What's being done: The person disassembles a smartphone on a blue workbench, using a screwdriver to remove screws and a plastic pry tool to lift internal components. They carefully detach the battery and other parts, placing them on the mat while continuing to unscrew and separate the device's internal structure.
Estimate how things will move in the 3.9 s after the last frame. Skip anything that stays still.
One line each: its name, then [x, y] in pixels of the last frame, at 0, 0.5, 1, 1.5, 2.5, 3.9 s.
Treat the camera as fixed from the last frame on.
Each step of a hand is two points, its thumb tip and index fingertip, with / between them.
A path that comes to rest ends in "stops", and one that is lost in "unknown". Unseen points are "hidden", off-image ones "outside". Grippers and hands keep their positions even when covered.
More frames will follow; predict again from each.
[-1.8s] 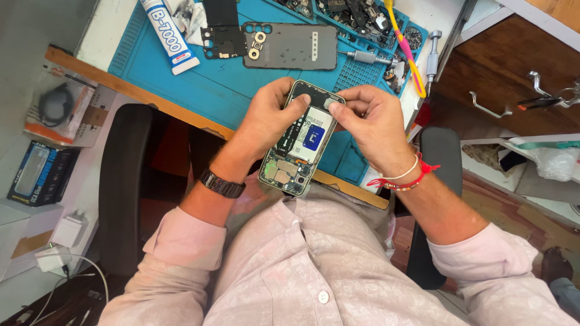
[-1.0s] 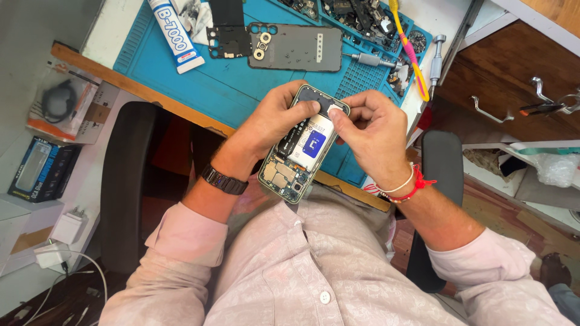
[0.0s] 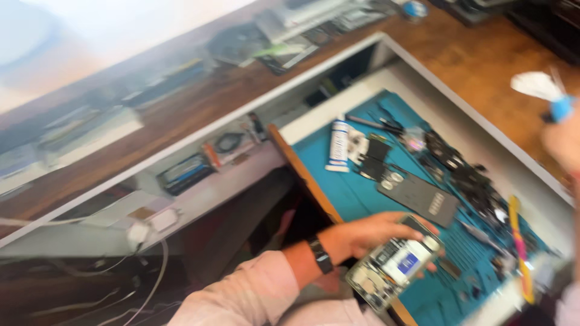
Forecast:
blue rotary tool with metal rod: [562, 110] [539, 165] [519, 213] [549, 131] [476, 300] [477, 299]
right hand: [515, 114]/[546, 94] [520, 182]/[524, 171] [523, 199]/[513, 189] [560, 111]/[552, 95] [466, 309]/[455, 257] [470, 307]/[457, 258]

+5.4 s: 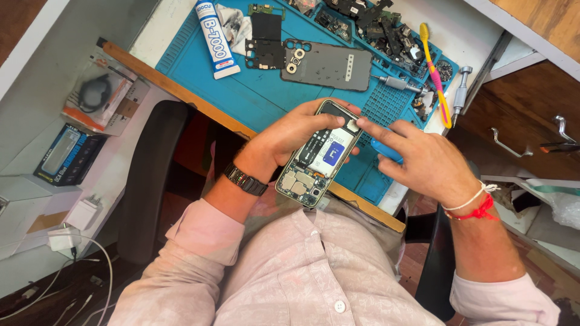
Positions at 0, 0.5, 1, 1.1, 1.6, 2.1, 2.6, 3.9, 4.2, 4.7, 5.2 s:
blue rotary tool with metal rod: [388, 151] [393, 155] [393, 155] [392, 156] [388, 156] [384, 154] [382, 153] [389, 160] [394, 167] [402, 174] [397, 179]
right hand: [383, 161]/[360, 120] [388, 164]/[368, 124] [386, 165]/[367, 124] [386, 166]/[368, 125] [382, 166]/[364, 123] [378, 163]/[359, 121] [377, 163]/[358, 122] [383, 171]/[368, 126] [387, 176]/[375, 134] [393, 184]/[384, 141] [388, 189]/[381, 141]

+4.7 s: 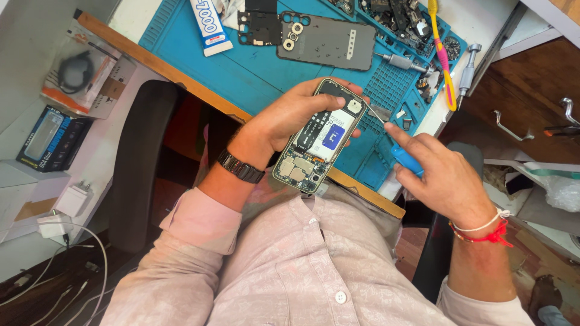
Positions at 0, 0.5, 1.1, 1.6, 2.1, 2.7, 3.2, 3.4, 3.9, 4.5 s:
blue rotary tool with metal rod: [407, 160] [402, 165] [395, 161] [398, 163] [394, 159] [393, 159] [392, 158] [390, 156] [385, 150] [385, 148]
right hand: [397, 170]/[390, 125] [392, 175]/[386, 126] [385, 171]/[379, 121] [389, 173]/[382, 123] [384, 170]/[376, 120] [385, 169]/[376, 119] [384, 168]/[376, 119] [382, 166]/[372, 118] [377, 161]/[366, 111] [377, 158]/[367, 108]

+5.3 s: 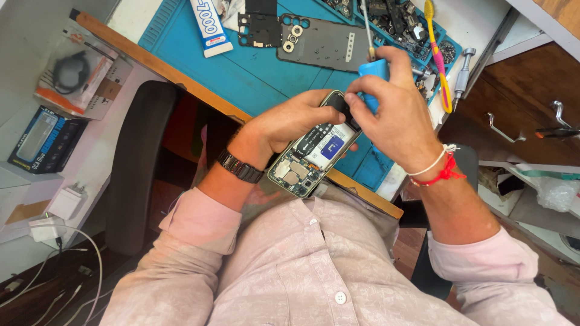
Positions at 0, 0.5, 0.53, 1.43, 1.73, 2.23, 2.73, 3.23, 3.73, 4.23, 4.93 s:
opened smartphone: [315, 144] [314, 144] [314, 144] [317, 142] [317, 143] [321, 145] [320, 140] [319, 139] [318, 148] [301, 88] [285, 97]
blue rotary tool with metal rod: [374, 81] [378, 87] [378, 86] [554, 184] [528, 152] outside hidden hidden hidden hidden hidden
silver precision screwdriver: [418, 72] [418, 72] [418, 72] [418, 72] [418, 72] [418, 72] [418, 72] [418, 72] [404, 66] [401, 54] [390, 14]
left hand: [342, 115]/[355, 108] [341, 113]/[355, 107] [341, 114]/[356, 107] [339, 110]/[359, 103] [339, 108]/[359, 100] [343, 105]/[362, 97] [342, 104]/[362, 95] [343, 103]/[362, 96] [349, 114]/[355, 114] [340, 89]/[347, 63] [322, 111]/[327, 78]
right hand: [350, 101]/[356, 93] [355, 108]/[359, 100] [355, 108]/[359, 99] [535, 167]/[539, 167] [524, 142]/[529, 133] outside unknown

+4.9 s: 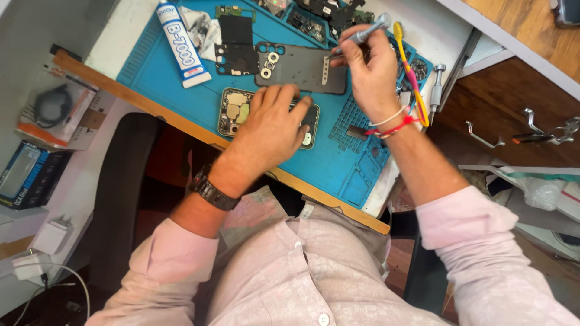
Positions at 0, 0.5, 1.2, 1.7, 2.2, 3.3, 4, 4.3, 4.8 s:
silver precision screwdriver: [362, 35] [368, 22] [358, 68] [353, 67] [354, 67] [353, 68] [339, 73] [326, 81] [331, 79]
left hand: [306, 129]/[308, 97] [305, 153]/[316, 123] [303, 138]/[310, 113] [308, 143]/[309, 114] [308, 141]/[307, 113] [319, 146]/[311, 114] stops
right hand: [344, 45]/[352, 29] [347, 34]/outside [343, 78]/[386, 46] [338, 76]/[376, 46] [338, 76]/[375, 47] [338, 76]/[377, 48] [325, 90]/[359, 57] [321, 96]/[339, 65] [325, 92]/[349, 62]

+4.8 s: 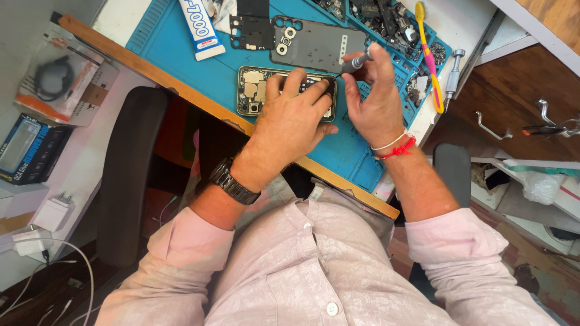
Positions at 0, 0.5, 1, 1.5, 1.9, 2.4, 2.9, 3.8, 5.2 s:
silver precision screwdriver: [356, 62] [369, 53] [367, 53] [369, 53] [370, 53] [369, 54] [348, 68] [347, 62] [346, 57]
right hand: [347, 76]/[379, 46] [355, 52]/[396, 29] [351, 49]/[392, 30] [352, 49]/[393, 30] [353, 49]/[395, 30] [351, 52]/[400, 29] [340, 78]/[363, 53] [348, 66]/[364, 43] [337, 68]/[357, 42]

